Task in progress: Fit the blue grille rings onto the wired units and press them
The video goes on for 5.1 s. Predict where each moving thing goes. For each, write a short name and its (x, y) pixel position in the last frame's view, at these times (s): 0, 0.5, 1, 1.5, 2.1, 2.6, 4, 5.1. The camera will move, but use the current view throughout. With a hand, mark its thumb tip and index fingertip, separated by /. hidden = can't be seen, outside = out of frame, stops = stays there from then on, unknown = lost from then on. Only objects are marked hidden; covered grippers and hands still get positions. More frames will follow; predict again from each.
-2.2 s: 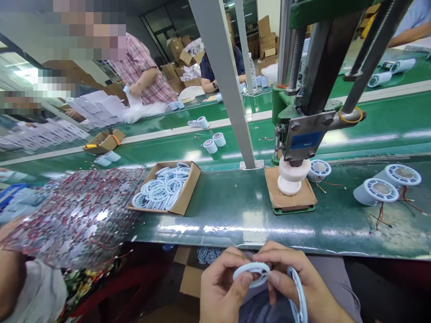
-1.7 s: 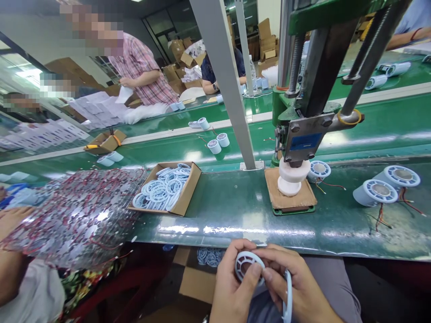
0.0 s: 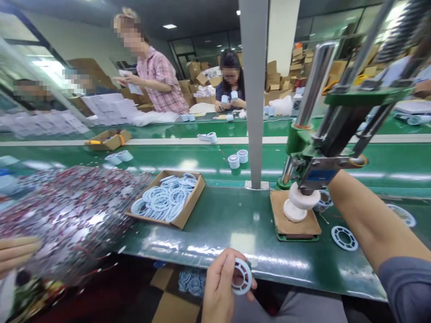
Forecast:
light blue grille ring: (239, 276) (237, 285) (254, 299) (249, 319) (251, 290) (249, 292) (269, 306) (263, 304)
light blue grille ring: (344, 238) (344, 238) (344, 238) (344, 238) (319, 258) (259, 223) stops
pair of blue wired units: hidden hidden (287, 247) (229, 205) (230, 209) stops
left hand: (234, 249)/(246, 264) (242, 262)/(244, 280) (271, 286)/(262, 291) (256, 291)/(253, 299) (252, 261)/(259, 279) (264, 283)/(260, 284) (255, 285)/(261, 296) (250, 278)/(260, 299)

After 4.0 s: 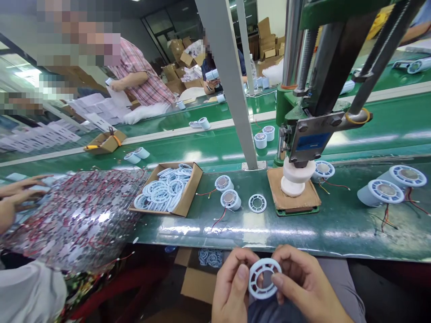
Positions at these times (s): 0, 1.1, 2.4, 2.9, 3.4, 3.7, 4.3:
light blue grille ring: (265, 278) (260, 276) (266, 264) (264, 262) (249, 281) (201, 252) hidden
left hand: (246, 263)/(258, 269) (244, 255)/(258, 271) (256, 277)/(252, 241) (252, 269)/(253, 241) (241, 272)/(242, 267) (198, 257)/(198, 256) (190, 246)/(195, 250)
right hand: (268, 275)/(268, 277) (264, 275)/(263, 283) (283, 250)/(267, 242) (278, 258)/(265, 244) (255, 279)/(252, 265) (246, 272)/(247, 262) (259, 212)/(249, 204)

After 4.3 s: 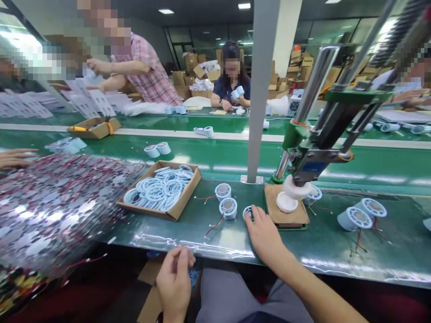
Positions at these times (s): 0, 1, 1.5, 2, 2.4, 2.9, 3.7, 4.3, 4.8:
light blue grille ring: (249, 214) (253, 239) (238, 221) (223, 215) (229, 256) (245, 265) (256, 270) (257, 282) (257, 282)
pair of blue wired units: (226, 200) (226, 200) (223, 195) (216, 188) stops
pair of blue wired units: hidden hidden hidden (328, 249) (243, 203) (245, 206) stops
left hand: (184, 250)/(185, 257) (247, 250)/(249, 226) (239, 227)/(237, 207) (225, 219)/(221, 202) (223, 267)/(212, 234) (238, 288)/(220, 242) (254, 289)/(245, 256) (258, 281)/(255, 262) (245, 272)/(250, 254)

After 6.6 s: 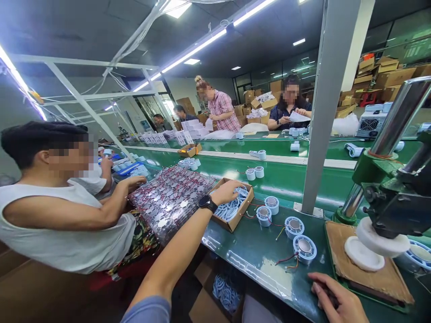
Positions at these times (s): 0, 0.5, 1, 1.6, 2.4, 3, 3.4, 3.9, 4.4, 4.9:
stack of blue grille rings: hidden hidden (228, 185) (275, 295) (287, 321) outside outside outside outside outside
left hand: (242, 195)/(244, 189) (237, 190)/(238, 184) (231, 181)/(229, 178) (250, 275)/(267, 264) (272, 285)/(285, 284) (274, 292)/(305, 287) (271, 290)/(299, 287) outside/(192, 294) (160, 317)/(199, 285) (180, 309)/(224, 283)

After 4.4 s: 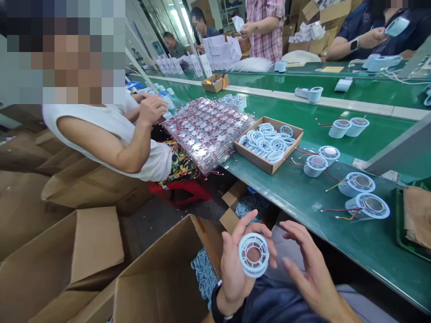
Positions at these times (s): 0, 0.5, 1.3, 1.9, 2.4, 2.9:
stack of blue grille rings: (253, 255) (281, 264) (304, 273) (312, 271) (320, 284) (322, 290)
light blue grille ring: hidden hidden (381, 276) (359, 245) (353, 235) (352, 233)
left hand: (227, 229)/(257, 214) (247, 230)/(283, 219) (270, 229)/(305, 222) (273, 232)/(313, 221) (267, 276)/(313, 228) (273, 263)/(312, 229)
right hand: (281, 255)/(278, 227) (278, 284)/(273, 240) (365, 303)/(359, 243) (357, 251)/(358, 231) (352, 240)/(355, 223) (352, 239)/(356, 221)

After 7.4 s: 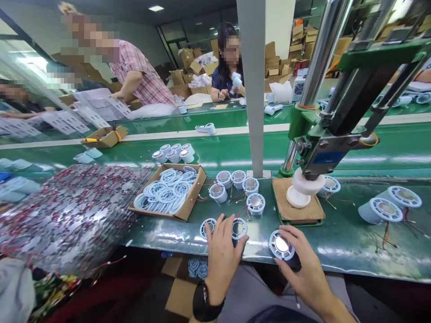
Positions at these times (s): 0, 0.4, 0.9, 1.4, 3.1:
light blue grille ring: (238, 228) (271, 245) (268, 246) (287, 191) hidden
blue wired unit: (282, 246) (272, 249) (268, 250) (286, 196) hidden
left hand: (242, 233)/(234, 218) (270, 255)/(269, 224) (269, 257)/(259, 228) (295, 201)/(288, 183) (215, 237)/(212, 222)
right hand: (281, 252)/(275, 233) (277, 259)/(279, 224) (280, 261)/(273, 227) unknown

